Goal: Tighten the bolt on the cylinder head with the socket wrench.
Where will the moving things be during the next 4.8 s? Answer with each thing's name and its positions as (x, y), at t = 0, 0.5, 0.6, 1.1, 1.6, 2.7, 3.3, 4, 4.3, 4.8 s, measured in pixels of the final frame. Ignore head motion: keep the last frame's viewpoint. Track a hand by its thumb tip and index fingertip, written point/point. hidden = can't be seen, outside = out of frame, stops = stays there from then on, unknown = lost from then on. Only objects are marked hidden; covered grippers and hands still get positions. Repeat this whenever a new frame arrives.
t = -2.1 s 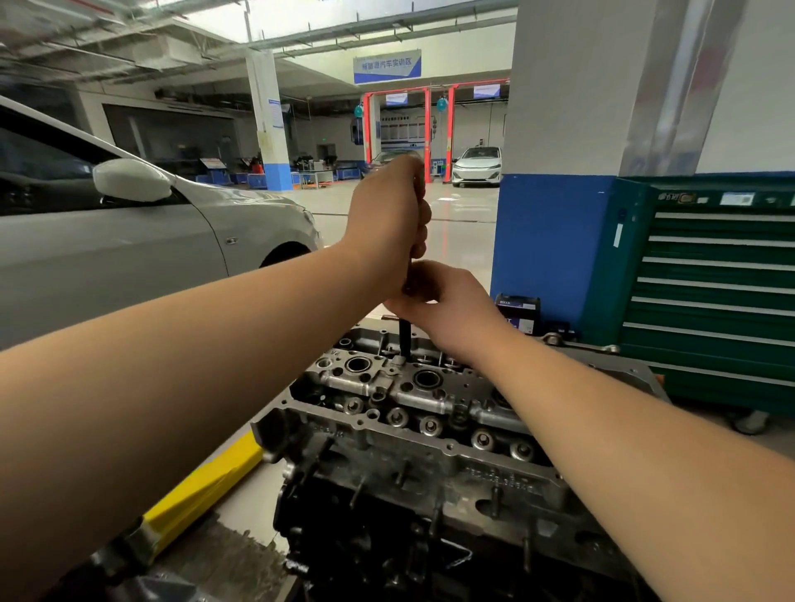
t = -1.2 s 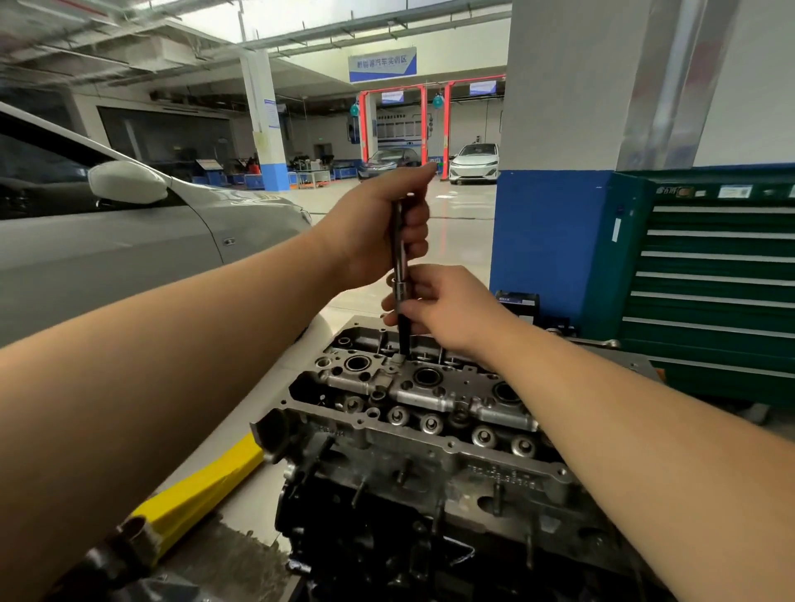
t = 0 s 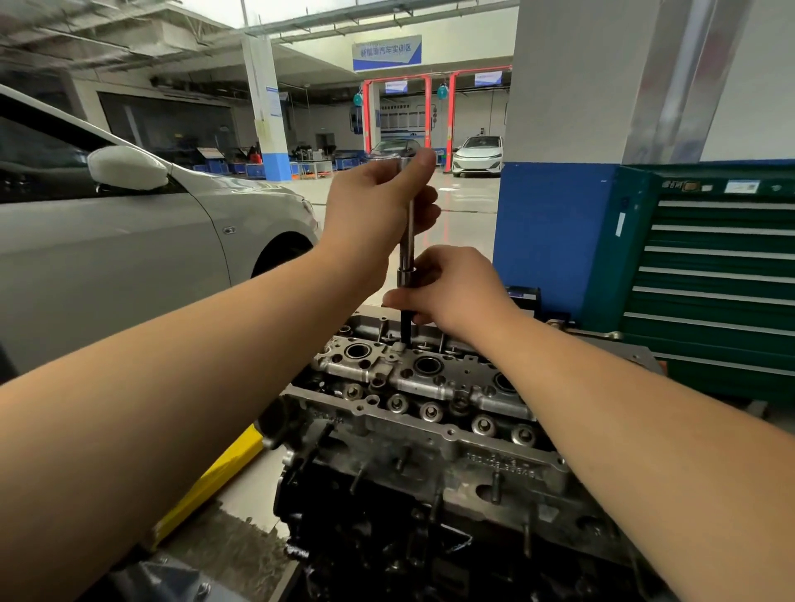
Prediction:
steel socket extension bar with black bit: (407, 252) (409, 255) (406, 252) (410, 257) (399, 173) (409, 325) (406, 321) (411, 274) (413, 254) (413, 254)
left hand: (428, 162)/(426, 190) (446, 161)/(413, 182) (439, 160)/(428, 180) (453, 153)/(424, 192) (411, 153)/(419, 178) (409, 177)/(418, 190) (409, 150)/(420, 196) (483, 226)/(464, 161) (718, 424)/(695, 372) (582, 263)/(565, 216)
right hand: (380, 298)/(403, 282) (393, 287)/(405, 278) (387, 283)/(398, 274) (397, 286)/(400, 291) (432, 289)/(435, 301) (402, 301)/(402, 309) (395, 295)/(395, 303) outside outside outside

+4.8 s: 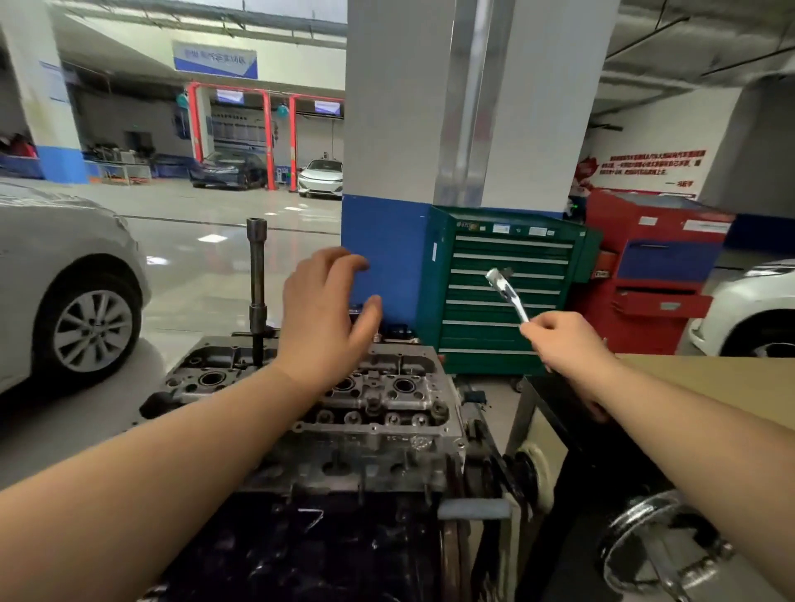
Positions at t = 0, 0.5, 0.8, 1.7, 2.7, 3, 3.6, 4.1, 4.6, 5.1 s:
steel socket extension bar with black bit: (257, 292) (254, 289) (255, 286) (261, 284) (257, 286) (253, 286) (252, 285) (253, 286) (249, 271) (252, 286)
chrome ratchet wrench with red-black grip: (544, 344) (362, 270) (353, 239) (340, 208) (321, 197) (334, 208) (316, 201) (305, 209) (301, 208) (289, 209)
left hand: (375, 296)/(364, 265) (251, 216)/(276, 235) (245, 219)/(278, 234) (249, 219)/(280, 233) (236, 218)/(276, 234) (232, 220)/(273, 237) (241, 215)/(267, 252) (236, 227)/(258, 261) (223, 224)/(253, 271) (231, 237)/(269, 269)
right hand: (518, 325)/(522, 339) (301, 190)/(312, 245) (263, 175)/(305, 228) (257, 177)/(307, 218) (238, 188)/(276, 233) (232, 189)/(295, 234) (284, 235)/(254, 211) (226, 221)/(282, 226) (234, 228)/(257, 222) (229, 220)/(227, 223)

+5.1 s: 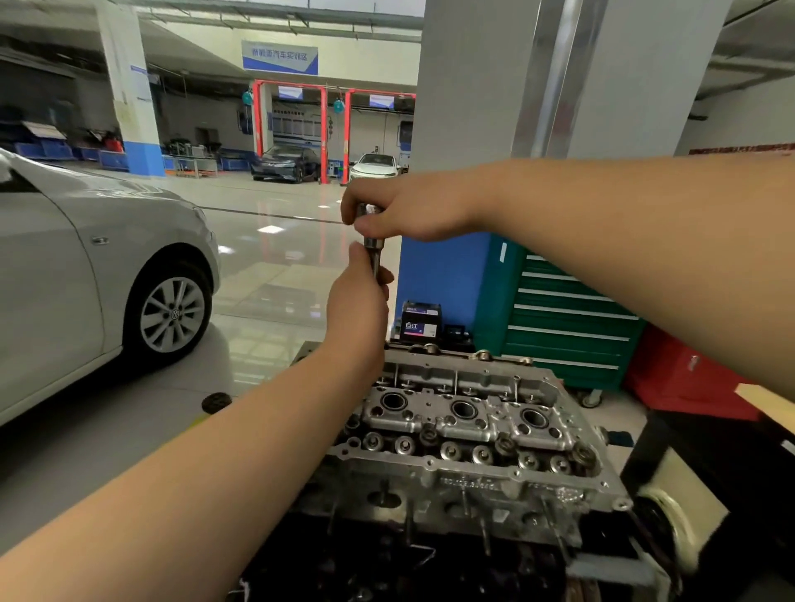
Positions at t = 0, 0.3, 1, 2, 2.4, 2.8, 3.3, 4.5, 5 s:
chrome ratchet wrench with red-black grip: (422, 213) hidden hidden (410, 210) (399, 212) (463, 206) (429, 200) (374, 206) (484, 223)
left hand: (354, 243)/(391, 279) (375, 261)/(383, 281) (366, 264)/(393, 310) (374, 294)/(368, 327) (375, 295)/(368, 329) (371, 291)/(367, 321) (369, 293)/(372, 321) (370, 292)/(367, 315) (371, 292)/(383, 318)
right hand: (359, 225)/(354, 227) (354, 211)/(377, 205) (375, 205)/(384, 213) (331, 212)/(351, 218) (337, 202)/(348, 231) (314, 205)/(364, 222) (343, 202)/(375, 220) (342, 198)/(351, 229) (365, 195)/(397, 219)

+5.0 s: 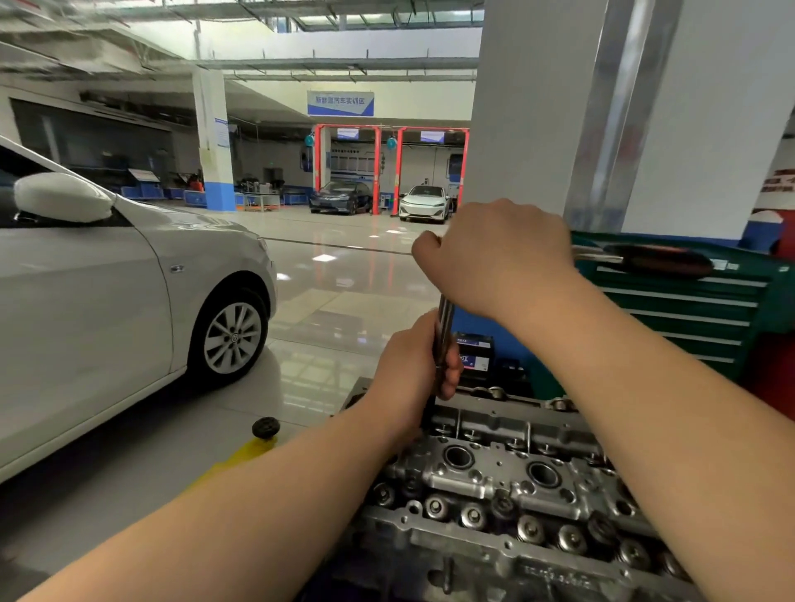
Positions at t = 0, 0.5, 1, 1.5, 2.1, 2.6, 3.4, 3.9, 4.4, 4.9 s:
chrome ratchet wrench with red-black grip: (574, 253) (417, 230) (585, 258) (524, 233) (458, 242) (451, 237) (431, 240) (514, 241) (576, 249) (451, 251)
left hand: (435, 327)/(450, 357) (435, 329)/(431, 357) (439, 312)/(439, 360) (432, 315)/(449, 358) (438, 321)/(436, 355) (441, 331)/(442, 365) (447, 300)/(440, 330) (420, 280)/(450, 334) (424, 288)/(457, 336) (413, 284)/(438, 343)
right hand: (434, 223)/(468, 249) (403, 241)/(403, 261) (423, 235)/(456, 250) (420, 225)/(451, 248) (390, 235)/(413, 265) (414, 233)/(410, 258) (410, 227)/(410, 264) (394, 231)/(442, 260) (416, 223)/(458, 236) (399, 219)/(422, 264)

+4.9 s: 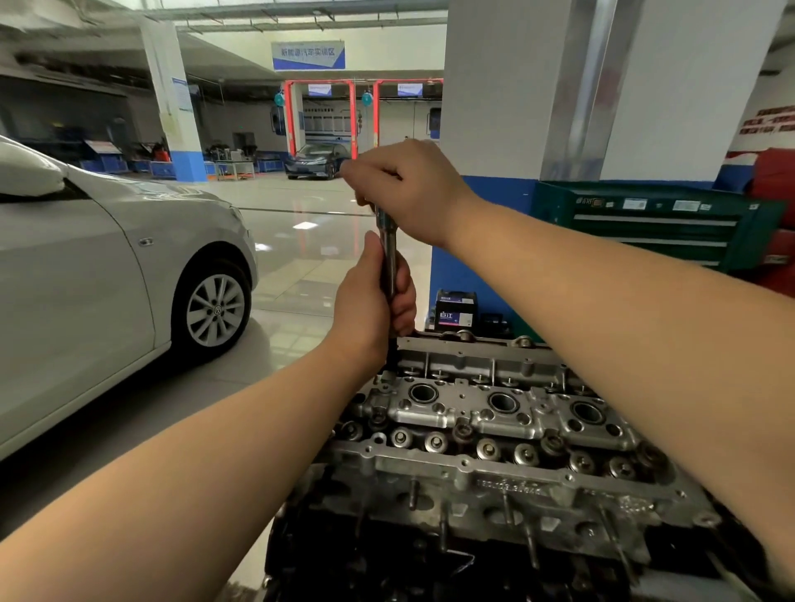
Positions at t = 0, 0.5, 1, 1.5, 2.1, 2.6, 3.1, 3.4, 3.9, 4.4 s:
steel socket extension bar with black bit: (389, 285) (391, 279) (392, 283) (389, 282) (390, 287) (392, 283) (394, 284) (395, 279) (393, 282) (389, 267)
chrome ratchet wrench with red-black grip: (404, 192) (394, 183) (518, 185) (414, 179) (406, 181) (457, 177) (516, 176) (418, 179) (528, 180) (403, 180)
left hand: (369, 229)/(396, 286) (383, 231)/(395, 282) (383, 223)/(402, 286) (377, 220)/(394, 285) (383, 232)/(390, 287) (385, 252)/(394, 286) (381, 239)/(408, 279) (383, 244)/(398, 278) (399, 239)/(390, 287) (425, 270)/(414, 269)
right hand: (346, 160)/(376, 208) (355, 159)/(362, 204) (366, 175)/(419, 187) (349, 178)/(389, 201) (348, 199)/(351, 209) (333, 189)/(379, 207) (338, 181)/(410, 185) (348, 178)/(354, 185) (345, 180)/(414, 181) (347, 169)/(370, 203)

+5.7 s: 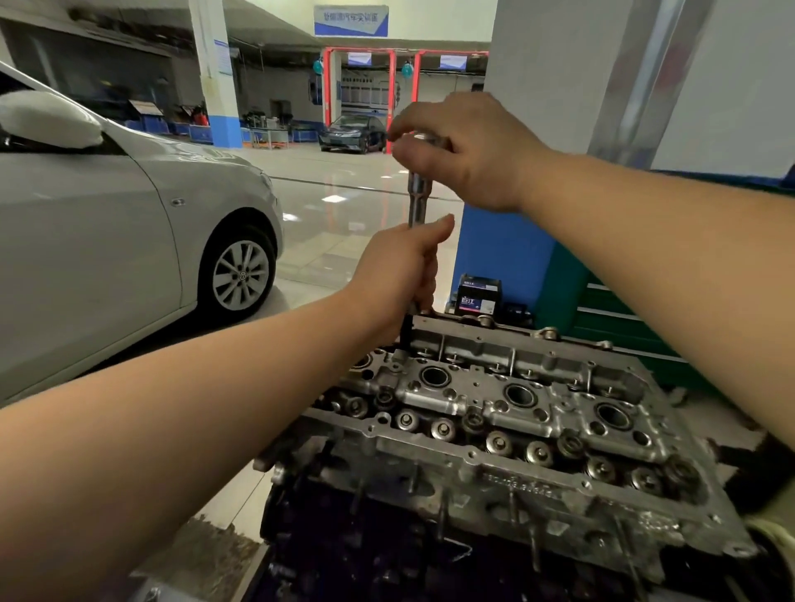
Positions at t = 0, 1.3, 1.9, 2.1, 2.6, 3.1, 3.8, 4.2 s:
chrome ratchet wrench with red-black grip: (447, 146) (583, 159) (500, 138) (589, 174) (485, 156) (444, 147) (477, 135) (524, 156)
left hand: (446, 225)/(423, 256) (449, 250)/(432, 280) (453, 238)/(418, 283) (453, 234)/(425, 287) (452, 248)/(439, 277) (449, 234)/(449, 253) (449, 243)/(428, 280) (452, 224)/(423, 269)
right hand: (396, 135)/(402, 145) (368, 140)/(447, 162) (385, 99)/(423, 157) (369, 142)/(439, 153) (375, 163)/(382, 120) (395, 90)/(395, 164) (350, 127)/(422, 137) (394, 131)/(434, 172)

